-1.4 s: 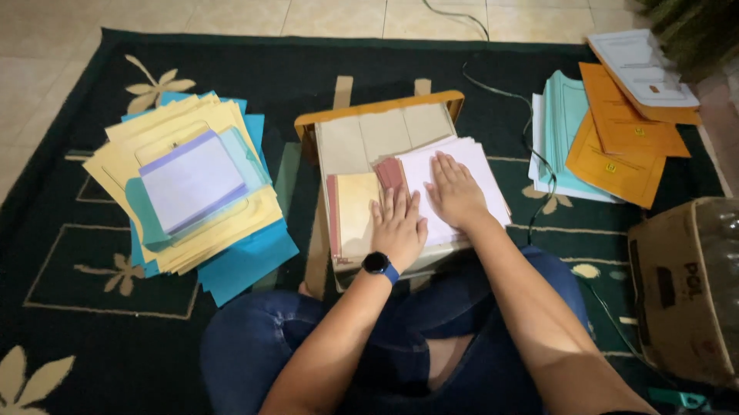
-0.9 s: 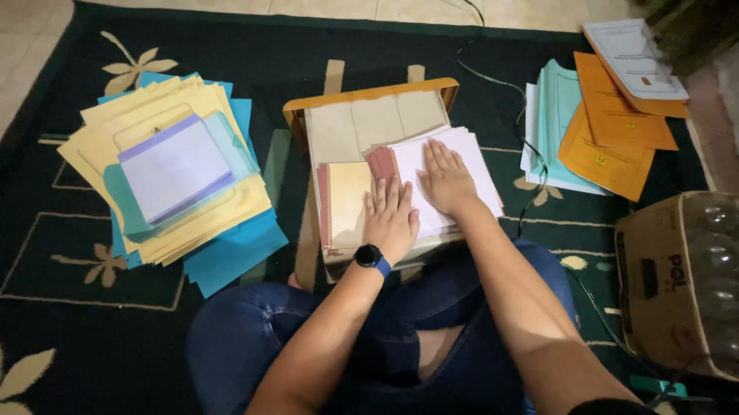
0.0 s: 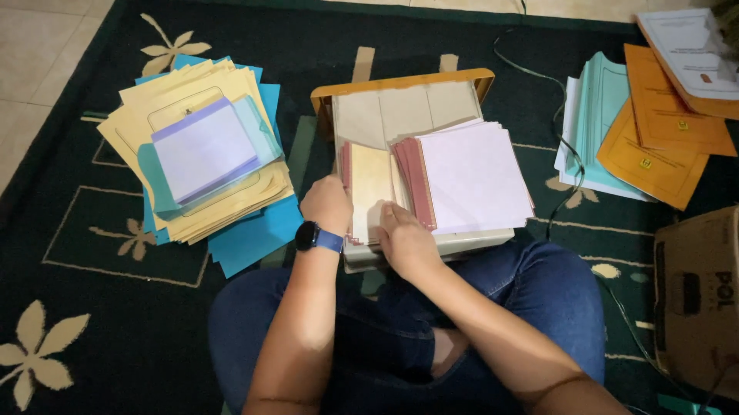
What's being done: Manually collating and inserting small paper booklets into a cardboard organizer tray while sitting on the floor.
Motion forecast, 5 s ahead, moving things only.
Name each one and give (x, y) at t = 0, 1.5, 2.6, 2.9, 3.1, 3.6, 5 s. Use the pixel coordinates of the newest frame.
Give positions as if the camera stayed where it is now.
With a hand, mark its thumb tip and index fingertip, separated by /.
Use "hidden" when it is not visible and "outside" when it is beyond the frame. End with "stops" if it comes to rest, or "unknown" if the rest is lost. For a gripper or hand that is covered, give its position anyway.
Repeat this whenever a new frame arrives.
folded cream cover with pink inside and maroon edge: (371, 191) (454, 177) (455, 182) (469, 174) (469, 174) hidden hidden
folded cream cover with pink inside and maroon edge: hidden (363, 197) (363, 197) (372, 192) (374, 190) (449, 164) (462, 169)
folded cream cover with pink inside and maroon edge: hidden hidden hidden hidden hidden (358, 174) (367, 193)
left hand: (346, 192)/(339, 191) (441, 203)/(438, 180) (429, 206)/(428, 179) (351, 186)/(329, 189) (350, 187)/(344, 185) (399, 173)/(396, 169) (342, 188)/(338, 194)
right hand: (378, 232)/(385, 206) (450, 182)/(454, 156) (438, 162)/(446, 141) (388, 230)/(387, 202) (378, 228)/(385, 205) (482, 175)/(490, 167) (368, 237)/(369, 203)

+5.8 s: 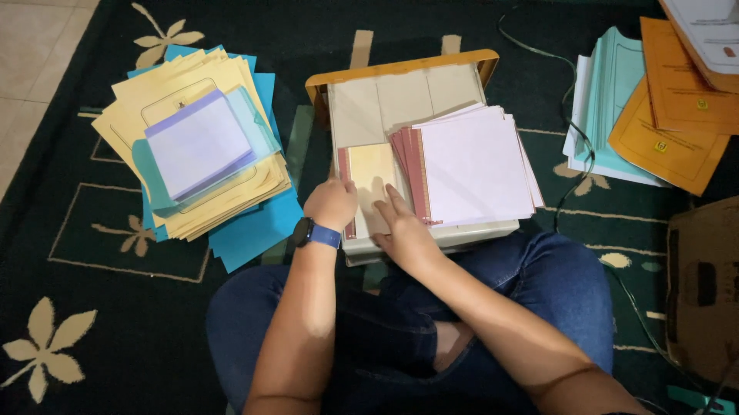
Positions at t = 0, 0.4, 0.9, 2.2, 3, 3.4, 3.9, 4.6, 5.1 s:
stack of pale pink sheets with maroon edges: (464, 167) (464, 167) (464, 167) (464, 167) (458, 147) (436, 180) (441, 177) (438, 167) (430, 178)
folded cream cover with pink inside and maroon edge: (368, 189) (368, 185) (418, 154) (455, 176) hidden hidden hidden hidden hidden
left hand: (348, 184)/(339, 194) (351, 183)/(341, 188) (406, 174)/(403, 160) (431, 193)/(419, 165) (413, 170)/(395, 149) (394, 175)/(386, 141) (400, 176)/(391, 153) (409, 176)/(371, 149) (407, 173)/(389, 164)
right hand: (377, 239)/(376, 203) (382, 214)/(377, 192) (412, 189)/(423, 183) (457, 202)/(459, 173) (497, 185)/(510, 162) (466, 182)/(516, 136) (483, 178)/(506, 153) (476, 176)/(498, 139) (465, 177)/(472, 162)

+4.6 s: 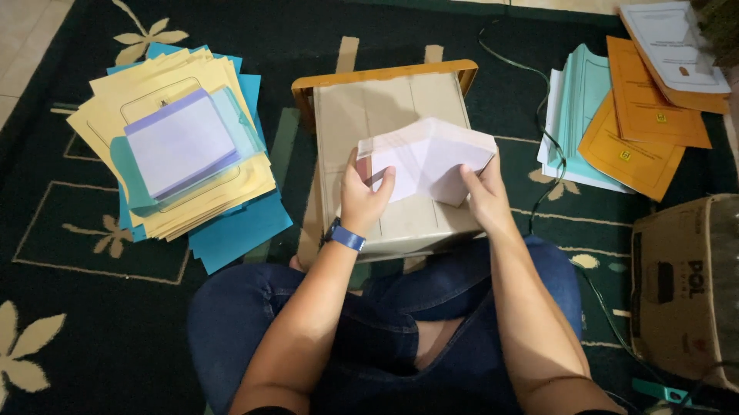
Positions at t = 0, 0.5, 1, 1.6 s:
stack of pale pink sheets with maroon edges: (427, 161) (418, 174) (408, 184) (410, 184)
left hand: (399, 170)/(362, 145) (396, 169)/(377, 161) (401, 180)/(401, 155) (392, 178)/(385, 152)
right hand: (462, 172)/(482, 137) (451, 173)/(457, 159) (441, 181)/(461, 151) (412, 194)/(413, 164)

